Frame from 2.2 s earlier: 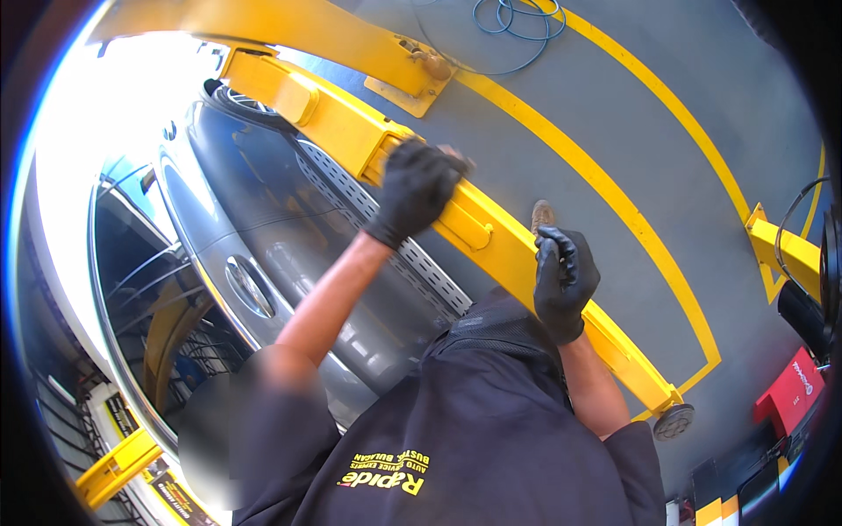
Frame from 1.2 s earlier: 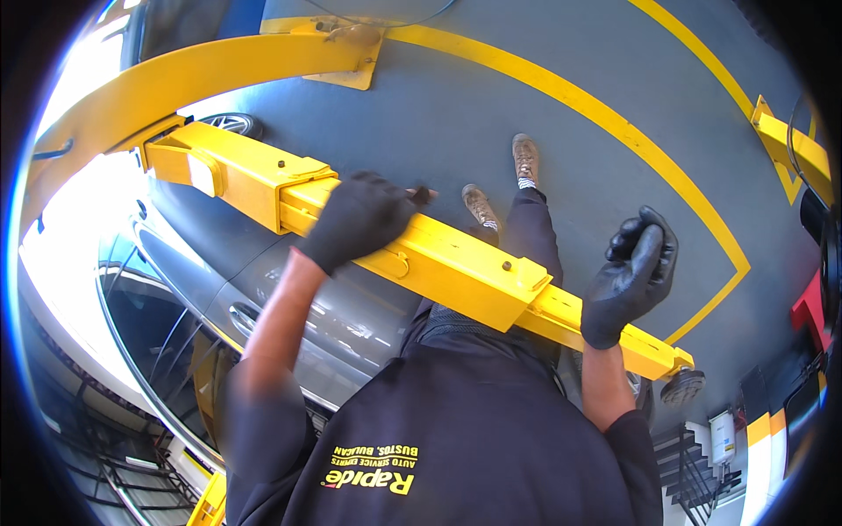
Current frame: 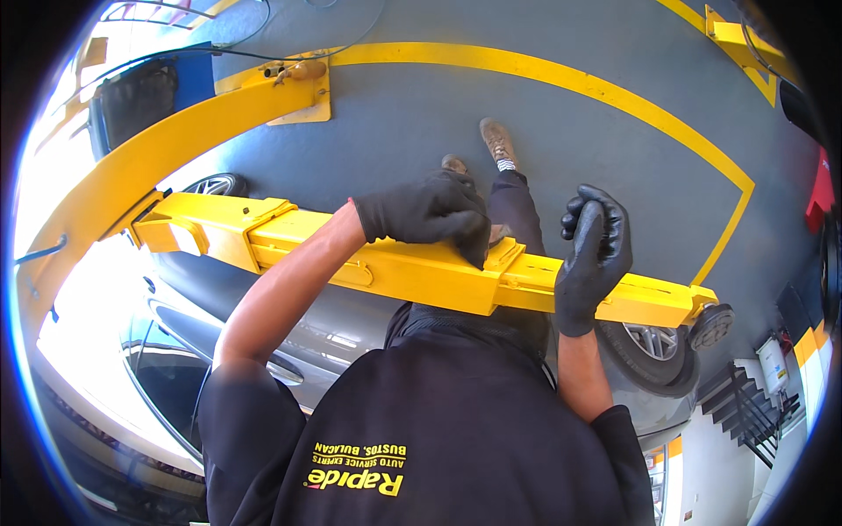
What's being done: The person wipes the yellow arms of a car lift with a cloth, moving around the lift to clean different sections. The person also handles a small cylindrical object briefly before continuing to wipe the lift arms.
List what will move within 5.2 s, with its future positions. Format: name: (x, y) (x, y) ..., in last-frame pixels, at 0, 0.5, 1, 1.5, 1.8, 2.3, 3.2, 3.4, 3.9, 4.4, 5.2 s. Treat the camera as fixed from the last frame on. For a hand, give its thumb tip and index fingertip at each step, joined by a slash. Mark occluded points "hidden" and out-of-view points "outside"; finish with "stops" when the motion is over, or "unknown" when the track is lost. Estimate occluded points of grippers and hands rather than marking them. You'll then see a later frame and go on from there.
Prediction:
dirty pinkish-brown cloth: (483, 242) (474, 203) (480, 223) (482, 226) (477, 231) (492, 225) (469, 215) (484, 225) (418, 243) (306, 222) (224, 209)
left hand: (480, 236)/(466, 251) (460, 211)/(463, 218) (471, 226)/(476, 236) (471, 230)/(466, 235) (462, 230)/(466, 235) (481, 243)/(498, 241) (457, 215)/(470, 215) (462, 233)/(474, 233) (404, 288)/(428, 280) (259, 294)/(272, 293) (218, 295)/(212, 288)
right hand: (592, 207)/(583, 190) (588, 204)/(579, 188) (584, 204)/(575, 188) (583, 202)/(574, 186) (583, 204)/(577, 187) (586, 201)/(577, 186) (585, 199)/(577, 184) (587, 196)/(578, 181) (515, 203)/(504, 184) (289, 315)/(276, 264) (236, 211)/(224, 202)

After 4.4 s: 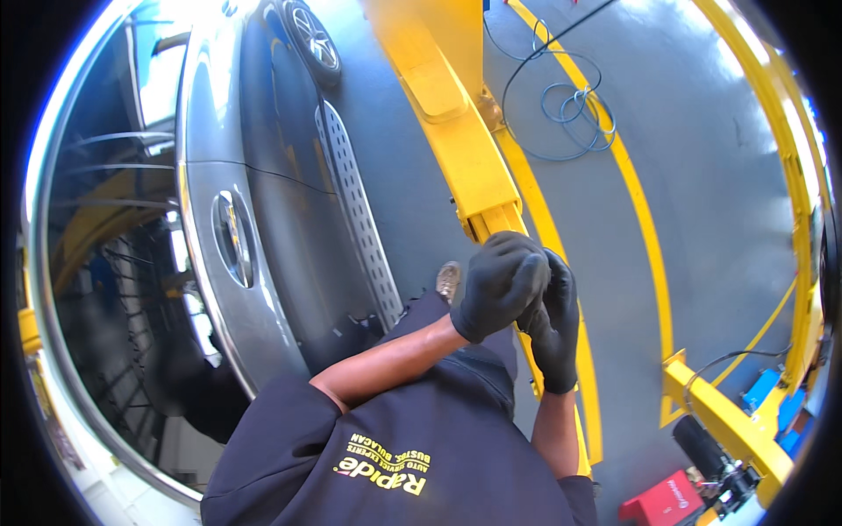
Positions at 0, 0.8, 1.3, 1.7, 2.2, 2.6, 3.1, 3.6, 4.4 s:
dirty pinkish-brown cloth: (532, 250) (450, 124) (487, 188) (462, 143) (472, 118) (488, 209) (476, 161) (452, 123) (437, 150)
left hand: (539, 265)/(536, 275) (404, 158)/(408, 146) (445, 201)/(453, 186) (417, 198)/(425, 187) (419, 208)/(431, 202) (413, 213)/(424, 207) (414, 210)/(427, 205) (429, 221)/(440, 217) (427, 206)/(436, 199)
right hand: (525, 298)/(539, 259) (450, 138)/(464, 126) (475, 199)/(493, 191) (461, 151)/(471, 144) (476, 123)/(480, 118) (491, 211)/(499, 206) (480, 167)/(493, 154) (454, 126)/(471, 113) (441, 174)/(445, 126)

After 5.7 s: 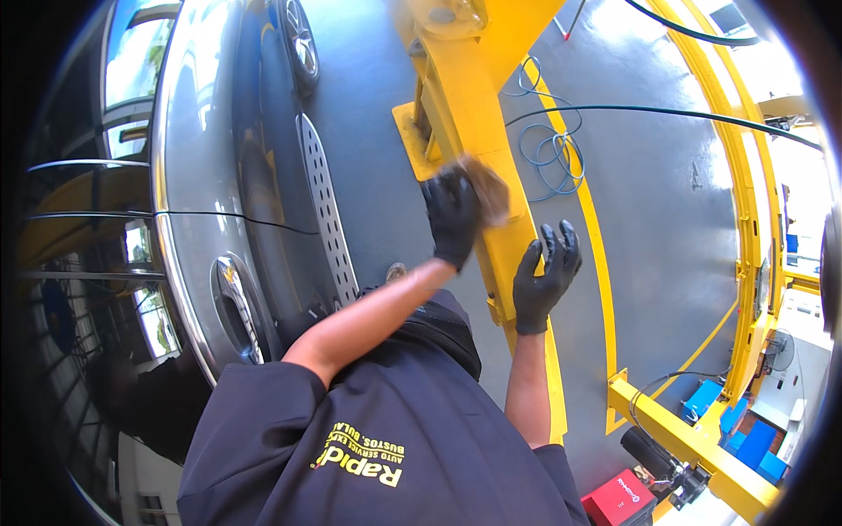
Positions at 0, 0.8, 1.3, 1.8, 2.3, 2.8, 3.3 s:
dirty pinkish-brown cloth: (485, 191) (501, 279) (512, 264) (515, 272) (508, 286) (500, 237) (497, 236)
left hand: (466, 184)/(457, 177) (505, 281)/(485, 270) (521, 272)/(522, 262) (513, 295)/(526, 273) (504, 289)/(507, 272) (502, 238)/(496, 227) (491, 233)/(503, 225)
right hand: (537, 241)/(547, 227) (552, 239)/(548, 227) (557, 241)/(553, 230) (552, 278)/(551, 271) (551, 278)/(552, 272) (559, 282)/(553, 274) (575, 285)/(570, 276)

